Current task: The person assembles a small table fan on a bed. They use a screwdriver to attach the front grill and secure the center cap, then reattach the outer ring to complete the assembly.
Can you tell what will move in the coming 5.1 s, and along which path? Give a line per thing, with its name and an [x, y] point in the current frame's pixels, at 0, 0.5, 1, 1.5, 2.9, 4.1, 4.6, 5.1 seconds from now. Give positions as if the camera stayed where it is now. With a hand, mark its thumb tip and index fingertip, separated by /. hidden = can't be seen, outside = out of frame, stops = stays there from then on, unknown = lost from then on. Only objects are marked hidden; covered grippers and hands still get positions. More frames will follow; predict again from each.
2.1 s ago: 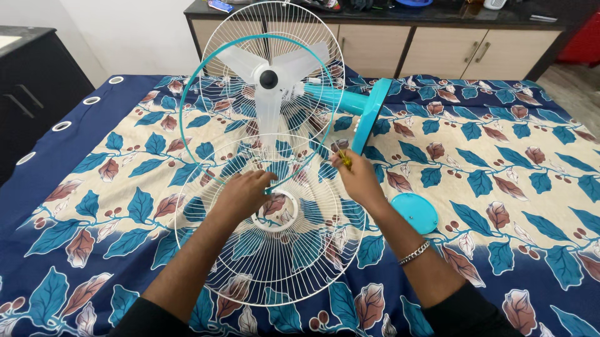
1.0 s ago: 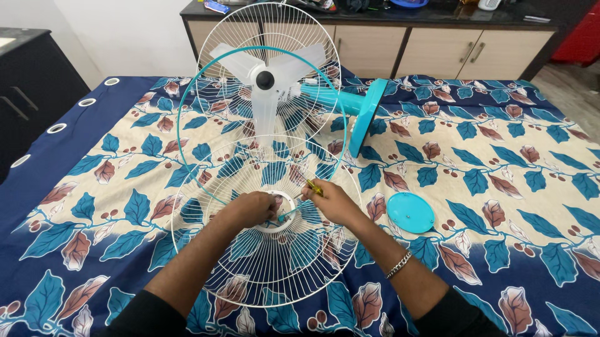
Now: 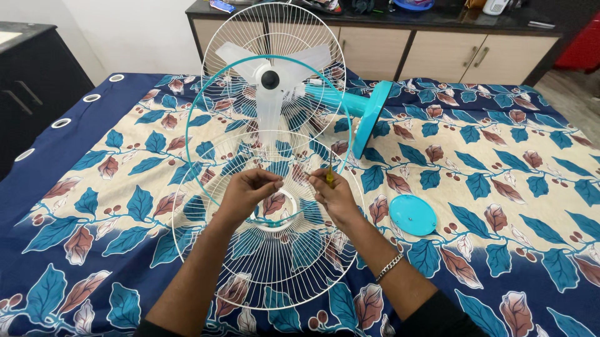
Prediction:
yellow-handled screwdriver: [330, 173] [314, 183] [310, 183] [306, 188] [306, 186] stops
small metal screw: [307, 175] [292, 183] [289, 184] [290, 185] [290, 186] [292, 187] [287, 185] [287, 186]
left hand: [278, 185]/[280, 180] [283, 188]/[288, 181] [283, 187]/[286, 181] [283, 189]/[285, 183] [281, 188]/[284, 175] [284, 186]/[280, 154] stops
right hand: [312, 180]/[311, 177] [300, 186]/[297, 183] [296, 187]/[293, 184] [296, 191]/[298, 183] [294, 190]/[292, 186] stops

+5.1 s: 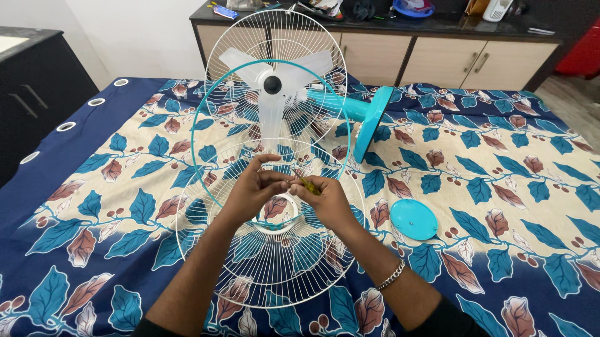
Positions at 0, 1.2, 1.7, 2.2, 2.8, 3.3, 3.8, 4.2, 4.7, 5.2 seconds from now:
yellow-handled screwdriver: [307, 184] [305, 190] [309, 187] [310, 188] [307, 182] [311, 188] [322, 186] [328, 192] stops
small metal screw: [288, 188] [291, 190] [290, 191] [294, 188] [293, 184] [297, 187] [305, 187] [311, 192] stops
left hand: [284, 184]/[281, 159] [286, 192]/[286, 186] [285, 191]/[286, 184] [289, 190]/[290, 185] [288, 188]/[290, 182] [290, 191]/[292, 183] [298, 193]/[299, 187] [305, 196]/[304, 189] stops
right hand: [293, 189]/[290, 186] [295, 192]/[296, 186] [296, 194]/[299, 184] [299, 193]/[299, 189] [298, 185]/[295, 184] [299, 193]/[296, 190] [311, 193]/[308, 186] [314, 196]/[315, 191] [318, 194]/[315, 187] [315, 198]/[315, 189]

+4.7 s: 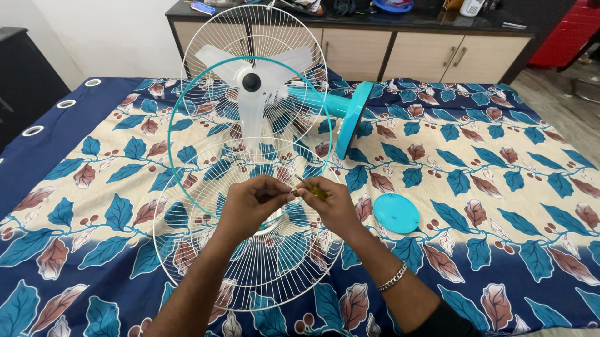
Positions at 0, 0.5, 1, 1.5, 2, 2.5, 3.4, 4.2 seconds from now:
teal plastic outer ring: [249, 145] [249, 145] [249, 145] [249, 145] [249, 145] [252, 144] [387, 16] [489, 153]
yellow-handled screwdriver: [313, 189] [311, 192] [310, 184] [306, 183] [288, 197] [255, 225] [375, 126] [479, 196]
left hand: [288, 198]/[286, 191] [291, 198]/[288, 189] [284, 190]/[276, 167] [283, 197]/[285, 178] [230, 172]/[237, 170] [188, 170]/[195, 166] [213, 152]/[221, 145] [286, 151]/[293, 147]
right hand: [301, 194]/[298, 187] [299, 199]/[299, 189] [300, 189]/[295, 187] [299, 190]/[292, 190] [279, 199]/[280, 196] [250, 239]/[251, 226] [377, 133]/[382, 125] [466, 202]/[468, 192]

